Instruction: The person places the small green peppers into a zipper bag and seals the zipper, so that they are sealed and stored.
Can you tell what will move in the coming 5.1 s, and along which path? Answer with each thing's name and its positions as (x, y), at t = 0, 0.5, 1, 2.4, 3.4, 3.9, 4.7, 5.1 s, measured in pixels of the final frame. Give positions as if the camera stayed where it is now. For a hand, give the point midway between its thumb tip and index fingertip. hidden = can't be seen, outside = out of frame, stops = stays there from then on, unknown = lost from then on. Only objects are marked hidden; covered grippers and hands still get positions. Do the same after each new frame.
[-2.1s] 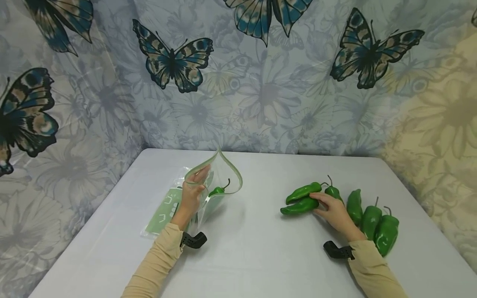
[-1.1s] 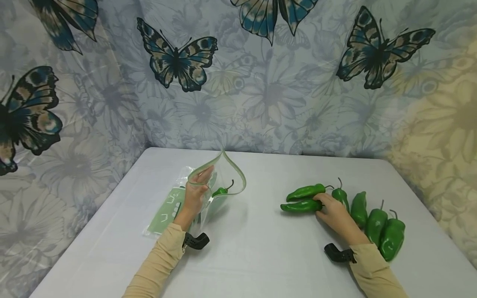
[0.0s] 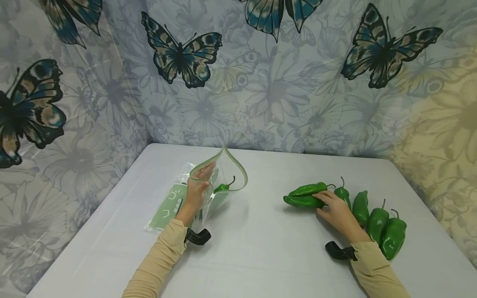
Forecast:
plump green pepper: (306, 201) (308, 199) (312, 197) (314, 195) (311, 184) (309, 184) (315, 177) (300, 173)
right hand: (323, 203) (324, 202) (325, 201) (320, 202) (316, 199) (313, 199) (316, 186) (304, 184)

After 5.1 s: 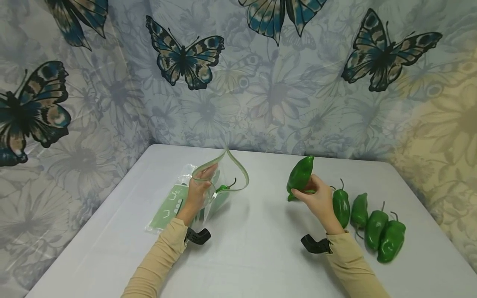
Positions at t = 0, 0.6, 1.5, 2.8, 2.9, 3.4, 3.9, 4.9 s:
plump green pepper: (300, 175) (303, 171) (293, 166) (276, 157) (275, 157) (262, 159) (252, 164) (245, 169)
right hand: (304, 186) (306, 180) (293, 175) (275, 166) (273, 166) (262, 168) (254, 173) (249, 178)

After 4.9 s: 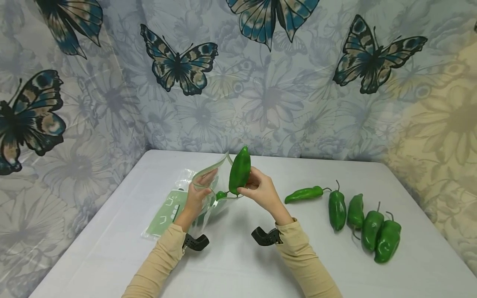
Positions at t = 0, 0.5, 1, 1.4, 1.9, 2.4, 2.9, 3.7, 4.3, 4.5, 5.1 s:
plump green pepper: (240, 171) (239, 173) (241, 178) (240, 178) (238, 181) (236, 182) (229, 190) (227, 195) (226, 197) (225, 198) (222, 202)
right hand: (244, 180) (244, 180) (244, 184) (244, 182) (243, 183) (244, 182) (242, 185) (244, 185) (244, 186) (243, 188) (238, 195)

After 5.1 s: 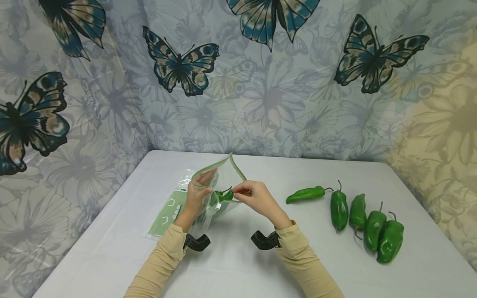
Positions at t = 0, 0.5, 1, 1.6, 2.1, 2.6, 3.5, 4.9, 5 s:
clear zipper bag with green seal: (214, 193) (213, 193) (214, 192) (215, 192) (215, 191) (210, 191) (205, 186) (208, 188) (209, 188)
plump green pepper: (223, 202) (224, 202) (222, 203) (223, 203) (222, 203) (218, 201) (213, 199) (216, 200) (216, 200)
left hand: (218, 179) (217, 177) (216, 176) (216, 177) (216, 176) (211, 174) (204, 170) (207, 172) (208, 172)
right hand: (239, 194) (240, 191) (256, 174) (259, 172) (276, 176) (286, 181) (300, 179) (306, 183) (306, 183)

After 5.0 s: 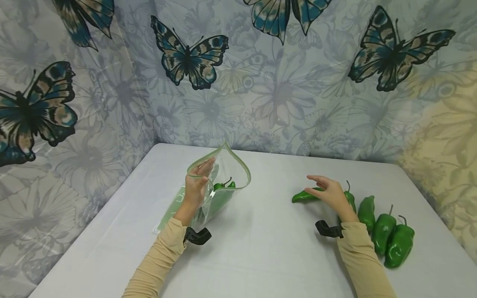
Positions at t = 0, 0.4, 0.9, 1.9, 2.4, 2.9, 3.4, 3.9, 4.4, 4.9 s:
slender green pepper: (309, 195) (309, 195) (309, 195) (310, 194) (310, 195) (311, 193) (312, 192) (317, 187) stops
right hand: (314, 183) (314, 184) (315, 188) (316, 195) (316, 195) (318, 191) (317, 193) (325, 188) stops

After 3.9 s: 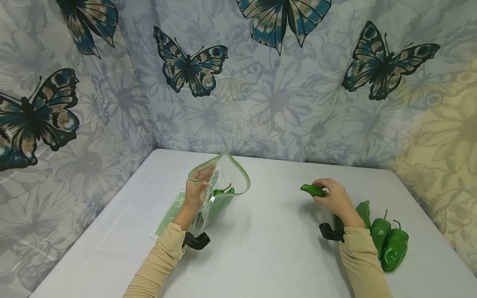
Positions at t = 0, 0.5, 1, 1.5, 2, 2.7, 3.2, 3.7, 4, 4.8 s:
slender green pepper: (314, 190) (314, 189) (314, 189) (312, 190) (311, 188) (308, 186) (304, 186) (303, 184) (301, 181) (303, 167)
right hand: (321, 192) (322, 189) (322, 191) (321, 190) (321, 188) (319, 187) (316, 188) (315, 187) (314, 184) (315, 171)

